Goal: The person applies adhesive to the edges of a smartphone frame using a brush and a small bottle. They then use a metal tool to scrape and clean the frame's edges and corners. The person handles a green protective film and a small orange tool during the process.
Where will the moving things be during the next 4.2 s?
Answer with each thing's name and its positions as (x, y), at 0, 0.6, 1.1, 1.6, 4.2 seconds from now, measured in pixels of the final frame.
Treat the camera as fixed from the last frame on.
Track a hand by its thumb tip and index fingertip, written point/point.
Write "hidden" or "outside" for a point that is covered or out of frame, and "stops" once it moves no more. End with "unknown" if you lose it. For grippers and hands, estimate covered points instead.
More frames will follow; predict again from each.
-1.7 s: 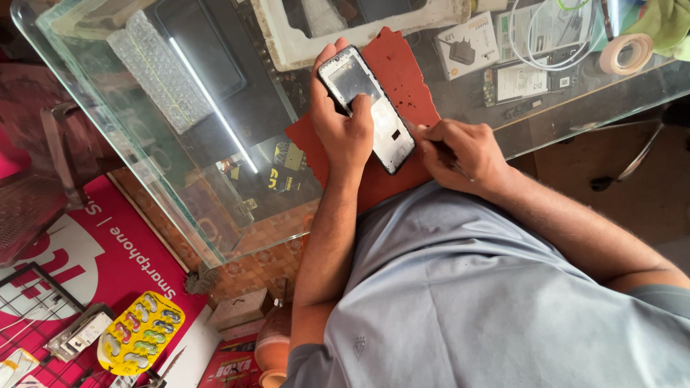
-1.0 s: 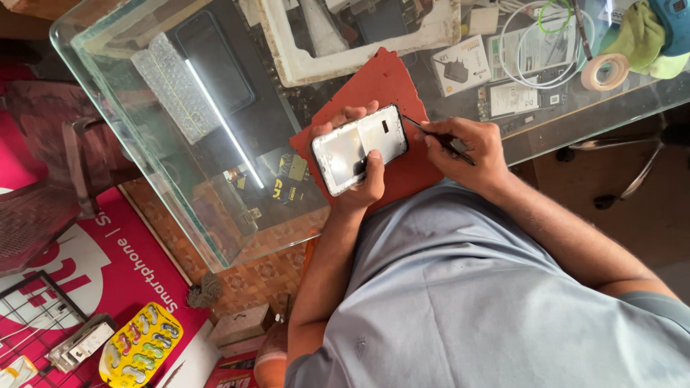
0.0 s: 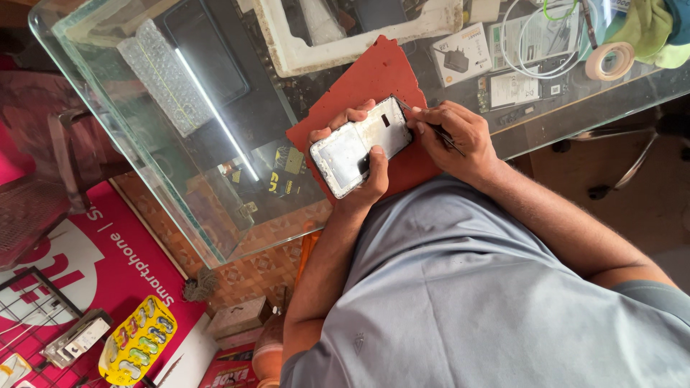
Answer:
black tweezers: (436, 129) (448, 160) (499, 47) (526, 70) (526, 70)
green cloth: (649, 32) (649, 32) (649, 32) (649, 32) (682, 22)
light blue handheld device: (679, 18) (679, 18) (679, 18) outside hidden
left hand: (379, 145)/(337, 125) (379, 144)/(336, 124) (375, 142)/(327, 122) (373, 139)/(325, 119) (381, 133)/(347, 108)
right hand: (420, 126)/(417, 114) (431, 149)/(432, 145) (512, 95)/(491, 62) outside outside

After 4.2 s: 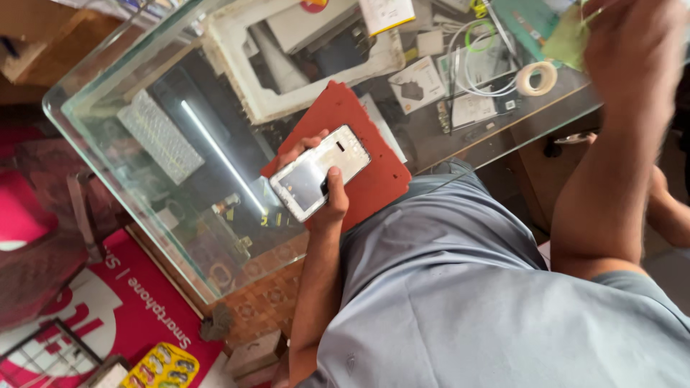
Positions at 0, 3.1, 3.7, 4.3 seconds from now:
smartphone frame: (320, 172) (328, 160) (350, 156) (344, 159)
green cloth: (568, 39) (589, 36) stops
left hand: (335, 165)/(300, 148) (331, 147)/(289, 117) (331, 134)/(314, 114) (325, 134)/(313, 116)

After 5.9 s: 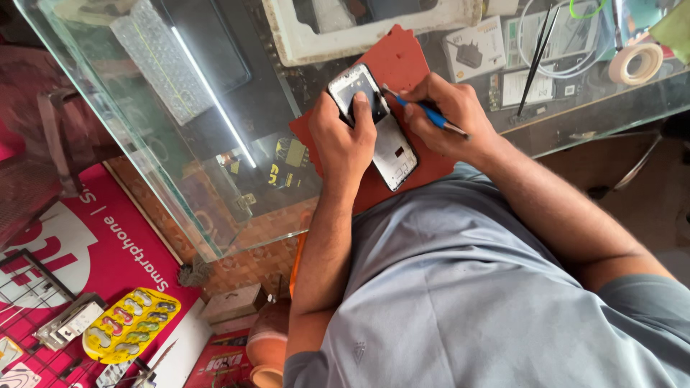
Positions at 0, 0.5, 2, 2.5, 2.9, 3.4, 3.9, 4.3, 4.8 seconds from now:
blue-handled metal scraper: (428, 113) (416, 125) (430, 136) (430, 155) (415, 137) (418, 141) (436, 168) (422, 154) (424, 154)
left hand: (360, 93)/(352, 89) (363, 92)/(354, 93) (368, 104)/(350, 71) stops
right hand: (410, 108)/(412, 98) (401, 122)/(404, 111) (413, 134)/(420, 127) (414, 145)/(411, 135) (404, 140)/(401, 124) (402, 137)/(400, 121) (420, 162)/(419, 151) (413, 155)/(411, 141) (410, 156)/(412, 140)

